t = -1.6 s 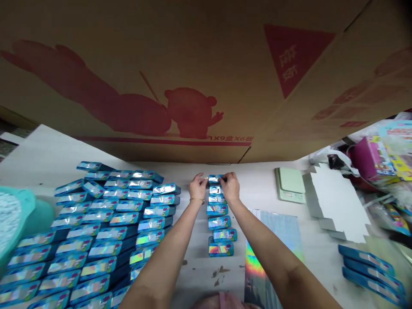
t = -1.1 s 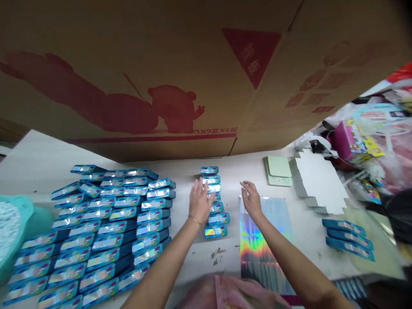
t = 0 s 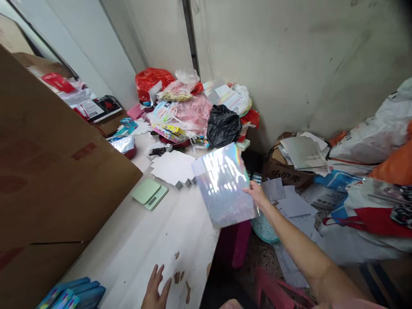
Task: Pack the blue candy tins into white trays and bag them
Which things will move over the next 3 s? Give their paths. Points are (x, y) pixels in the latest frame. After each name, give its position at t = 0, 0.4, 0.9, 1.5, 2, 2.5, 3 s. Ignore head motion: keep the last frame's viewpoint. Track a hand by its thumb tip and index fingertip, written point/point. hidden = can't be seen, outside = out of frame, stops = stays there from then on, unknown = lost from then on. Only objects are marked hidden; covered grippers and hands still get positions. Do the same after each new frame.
holographic sticker sheet: (224, 185) (290, 189) (304, 243) (248, 145) (214, 129) (215, 143) (215, 143)
left hand: (168, 279)/(164, 266) (187, 302)/(188, 281) (208, 274)/(210, 248) (209, 229)/(202, 209) (210, 229)/(201, 209) (213, 231)/(202, 210) (216, 230)/(202, 209)
right hand: (244, 187)/(244, 185) (297, 195)/(301, 196) (310, 242)/(311, 241) (259, 152)/(260, 149) (223, 144)/(227, 140) (212, 164)/(212, 165) (179, 181)/(178, 176)

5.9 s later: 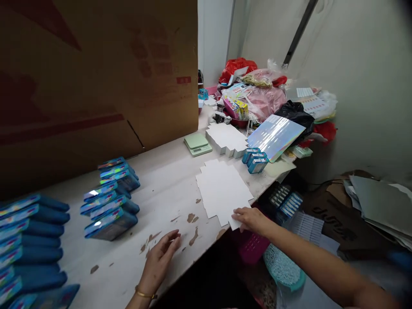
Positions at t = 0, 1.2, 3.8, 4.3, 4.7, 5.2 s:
thin stack of white tray blanks: (223, 191) (209, 269) stops
white and blue folding tray: hidden (176, 241) (166, 247) (170, 245) (170, 245) (166, 247)
left hand: (180, 240)/(179, 232) (161, 305)/(167, 288) (184, 294)/(179, 277) (181, 283)/(179, 268) (174, 283)/(177, 267) (172, 272)/(169, 260)
right hand: (239, 228)/(234, 219) (201, 285)/(190, 285) unknown

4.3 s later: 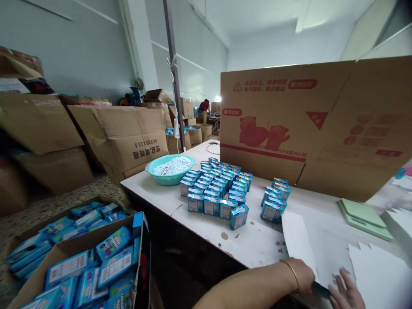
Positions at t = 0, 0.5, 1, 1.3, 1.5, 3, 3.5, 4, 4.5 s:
white and blue folding tray: (312, 257) (312, 257) (308, 254) (303, 245) (303, 245) (309, 259) (304, 260) (297, 269) (281, 280)
left hand: (311, 296)/(307, 285) (308, 286)/(307, 282) (309, 277)/(303, 268) (307, 269)/(303, 266) (302, 265)/(303, 267) (315, 305)/(313, 285) outside (279, 230)/(276, 234) (263, 251)/(265, 239)

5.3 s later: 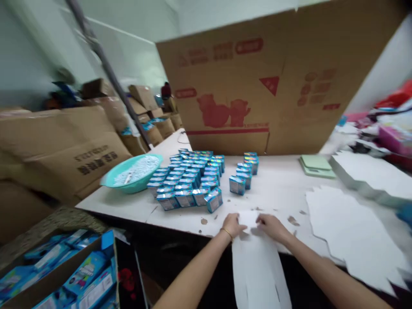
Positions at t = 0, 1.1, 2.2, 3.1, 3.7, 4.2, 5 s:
white and blue folding tray: (257, 262) (262, 272) (264, 218) (276, 227) (267, 217) (268, 219) (261, 202)
left hand: (246, 229)/(242, 220) (246, 228)/(241, 219) (255, 236)/(258, 221) (260, 237)/(271, 224) (262, 229)/(258, 224) (264, 234)/(256, 230) (268, 220)/(265, 216)
right hand: (261, 225)/(255, 225) (257, 233)/(252, 226) (284, 218)/(286, 216) (275, 204)/(275, 211) (275, 233)/(277, 231) (275, 229)/(279, 229) (267, 206)/(268, 195)

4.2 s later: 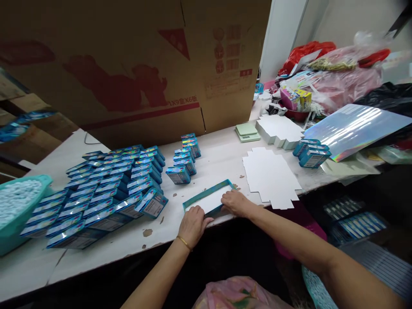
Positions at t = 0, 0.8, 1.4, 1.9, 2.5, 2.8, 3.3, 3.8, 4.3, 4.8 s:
white and blue folding tray: (210, 200) (201, 188) (203, 195) stops
bunch of four blue candy tins: (182, 167) (182, 167) (183, 167) (185, 166) (206, 177) (206, 182) (209, 182) (208, 182) (207, 183) (210, 185)
left hand: (210, 216)/(203, 214) (209, 202)/(208, 197) unknown
right hand: (220, 204)/(224, 202) (210, 186)/(209, 174) unknown

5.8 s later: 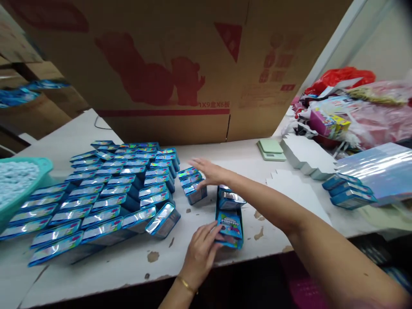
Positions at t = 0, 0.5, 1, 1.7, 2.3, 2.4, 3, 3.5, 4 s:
bunch of four blue candy tins: (230, 208) (228, 195) (232, 196) stops
pair of blue candy tins: (163, 220) (163, 220) (164, 220) (170, 228) (232, 236) (230, 235) (228, 223) (229, 216) (234, 219)
left hand: (220, 243)/(222, 223) (226, 220)/(215, 201) (183, 234)/(158, 225) (172, 249)/(156, 231) (216, 243)/(216, 228) (217, 240)/(221, 229) (222, 243)/(221, 226) (223, 242)/(224, 228) (220, 241)/(225, 224)
right hand: (199, 190)/(188, 164) (227, 219)/(220, 197) (203, 202)/(199, 184) (164, 256)/(167, 214) (240, 260)/(233, 224) (237, 258)/(228, 225) (230, 239)/(227, 206) (232, 239)/(224, 206) (241, 229)/(232, 212)

